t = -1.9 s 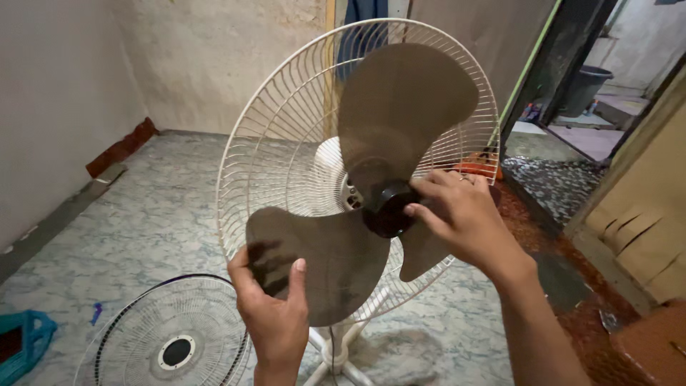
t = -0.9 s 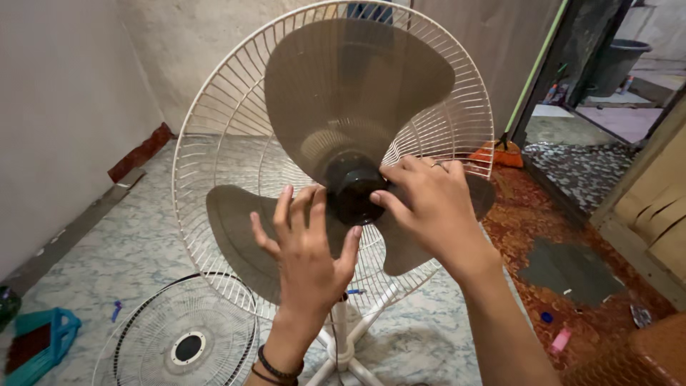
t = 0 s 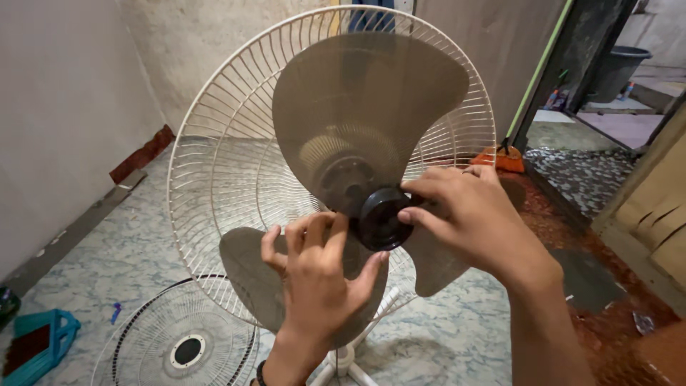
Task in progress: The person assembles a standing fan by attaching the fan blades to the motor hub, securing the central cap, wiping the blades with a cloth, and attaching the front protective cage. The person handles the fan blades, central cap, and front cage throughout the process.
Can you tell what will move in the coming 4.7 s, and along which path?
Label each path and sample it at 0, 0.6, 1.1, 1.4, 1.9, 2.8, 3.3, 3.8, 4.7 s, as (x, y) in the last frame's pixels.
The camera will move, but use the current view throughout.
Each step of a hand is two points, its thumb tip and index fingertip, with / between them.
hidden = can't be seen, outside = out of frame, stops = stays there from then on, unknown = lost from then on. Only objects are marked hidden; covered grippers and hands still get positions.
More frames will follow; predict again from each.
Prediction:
left hand: (385, 255)/(346, 220) (380, 255)/(340, 225) (375, 256)/(338, 220) (378, 255)/(340, 223) (375, 249)/(338, 213) (370, 245)/(339, 200) (371, 243)/(340, 207) (374, 241)/(340, 207) (229, 136)/(196, 105)
right hand: (405, 217)/(405, 186) (399, 216)/(401, 190) (408, 214)/(408, 178) (424, 191)/(425, 174) (421, 200)/(425, 188) (423, 207)/(414, 190) (420, 202)/(410, 187) (401, 221)/(407, 184) (361, 243)/(404, 181)

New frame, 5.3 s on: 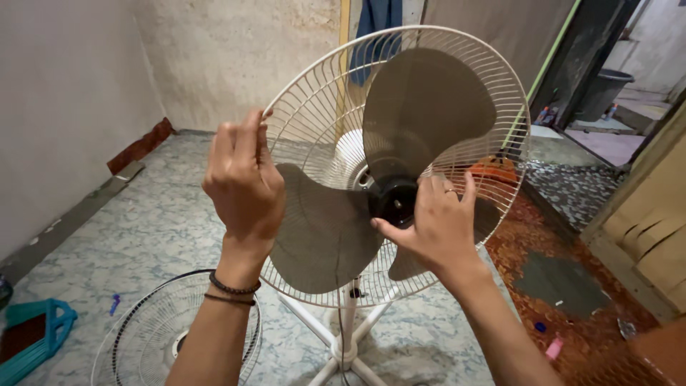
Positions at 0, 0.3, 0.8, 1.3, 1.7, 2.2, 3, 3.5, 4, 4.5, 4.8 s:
dark three-blade fan propeller: (393, 200) (397, 201) (401, 194) (394, 198) (406, 198) (411, 197) (413, 196) (428, 191) (432, 192) stops
white standing fan with rear cage: (375, 180) (379, 178) (385, 172) (377, 174) (373, 174) (380, 175) (382, 172) (387, 173) (396, 181) (399, 181) (401, 182)
left hand: (261, 127)/(261, 108) (267, 130)/(265, 110) (277, 143)/(263, 102) (271, 220)/(227, 184) (248, 258)/(232, 191) (275, 243)/(249, 192) (318, 238)/(282, 200) (330, 263)/(326, 238) (328, 282)/(333, 255) (333, 291)/(351, 269) (362, 301)/(359, 276)
right hand: (377, 224)/(423, 181) (376, 220)/(424, 190) (379, 207)/(417, 213) (446, 167)/(448, 137) (461, 210)/(470, 164) (410, 284)/(406, 264) (392, 257)/(413, 211) (409, 244)/(429, 209) (416, 246)/(430, 212) (421, 246)/(434, 212) (426, 244)/(437, 213)

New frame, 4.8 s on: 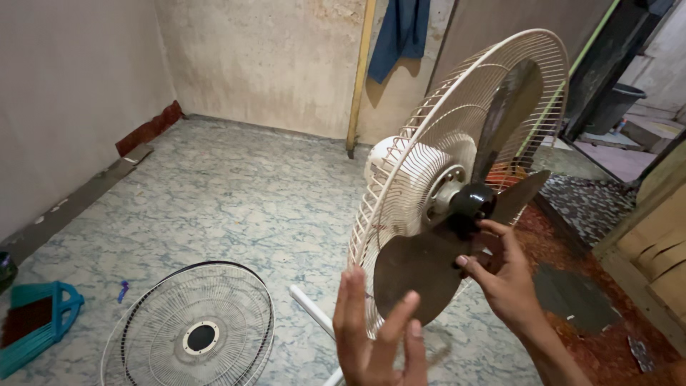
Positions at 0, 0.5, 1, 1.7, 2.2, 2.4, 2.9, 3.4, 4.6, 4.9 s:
dark three-blade fan propeller: (472, 204) (478, 203) (488, 205) (485, 206) (487, 203) (483, 199) (478, 196) stops
white standing fan with rear cage: (442, 190) (445, 192) (448, 194) (454, 193) (460, 188) (454, 189) (452, 199) (452, 199) (467, 209) (475, 223)
left hand: (407, 321)/(410, 296) (433, 349)/(444, 346) (459, 366)/(463, 362) (353, 301)/(336, 277) (394, 266)/(399, 253) (394, 282)/(397, 269) (315, 320)/(314, 313) (332, 323)/(330, 317) (387, 268)/(374, 242) (405, 274)/(387, 220)
right hand: (462, 258)/(475, 225) (469, 256)/(482, 222) (473, 258)/(484, 222) (482, 261)/(495, 231) (468, 264)/(493, 226) (461, 273)/(492, 225) (468, 318)/(469, 313) (368, 328)/(393, 318) (380, 296)/(410, 285) (378, 310)/(403, 294)

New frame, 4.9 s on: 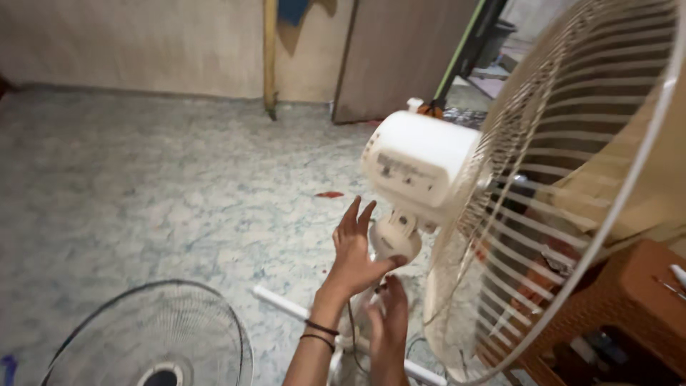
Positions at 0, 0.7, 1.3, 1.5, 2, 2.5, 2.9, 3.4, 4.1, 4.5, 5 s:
white standing fan with rear cage: (466, 191) (487, 187) (477, 179) (439, 169) (615, 155) (520, 191) (548, 189) (431, 158) (434, 184) stops
left hand: (402, 263)/(370, 204) (411, 263)/(395, 209) (401, 277)/(369, 237) (408, 294)/(353, 263) (500, 367)/outside (445, 358)/outside outside (376, 370)/(333, 337) (310, 365)/(288, 321) (291, 349)/(273, 307) (274, 329)/(260, 287)
right hand: (370, 305)/(392, 278) (398, 307)/(418, 289) (430, 298)/(445, 290) (465, 277)/(475, 267) (555, 226)/(564, 200) (580, 197)/(593, 176) (517, 230)/(507, 220) (467, 249)/(458, 232) (472, 286)/(477, 273) (472, 291)/(480, 281) (475, 302)/(483, 293)

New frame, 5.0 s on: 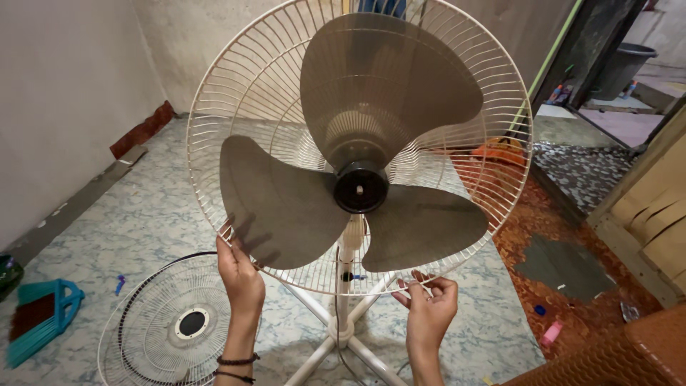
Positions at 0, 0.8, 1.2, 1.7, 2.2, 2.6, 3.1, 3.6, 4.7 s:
translucent round hub cap: hidden hidden hidden (182, 378) (182, 378) (174, 370) (197, 358) (279, 337) (394, 185)
left hand: (235, 239)/(235, 215) (248, 270)/(206, 249) (301, 304)/(292, 291) (295, 358)/(304, 353) (267, 373)/(268, 368) (199, 372)/(171, 361) (201, 350)/(204, 352) (271, 316)/(272, 333) (344, 151)/(332, 155)
right hand: (413, 282)/(427, 278) (425, 277)/(431, 272) (436, 278)/(453, 270) (367, 334)/(361, 345) outside outside outside (270, 355)/(277, 314) (396, 205)/(408, 166)

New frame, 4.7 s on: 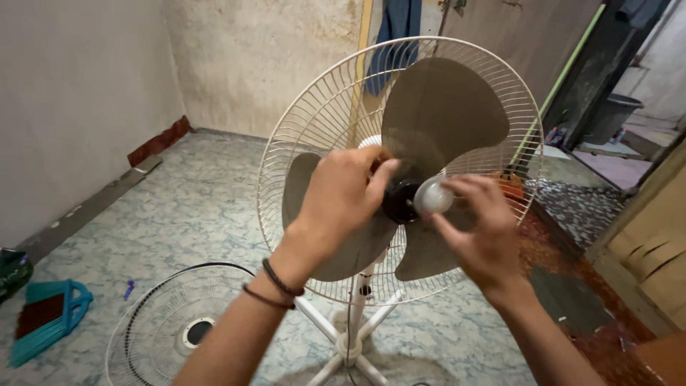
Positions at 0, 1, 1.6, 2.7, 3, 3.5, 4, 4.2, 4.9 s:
dark three-blade fan propeller: (403, 199) (410, 205) stops
translucent round hub cap: (433, 197) (407, 206) (413, 210) stops
left hand: (398, 165)/(385, 169) (384, 227)/(379, 190) (389, 221)/(383, 197) (385, 211)/(369, 196) (388, 216)/(371, 198) (388, 221)/(372, 200) (384, 214)/(372, 202) (383, 214)/(375, 202) (355, 213)/(377, 194)
right hand: (432, 215)/(445, 181) (408, 225)/(417, 197) (408, 225)/(424, 200) (408, 231)/(417, 207) (403, 228)/(415, 207) (405, 229)/(416, 213) (403, 228)/(411, 212) (407, 226)/(422, 207) (410, 230)/(426, 207)

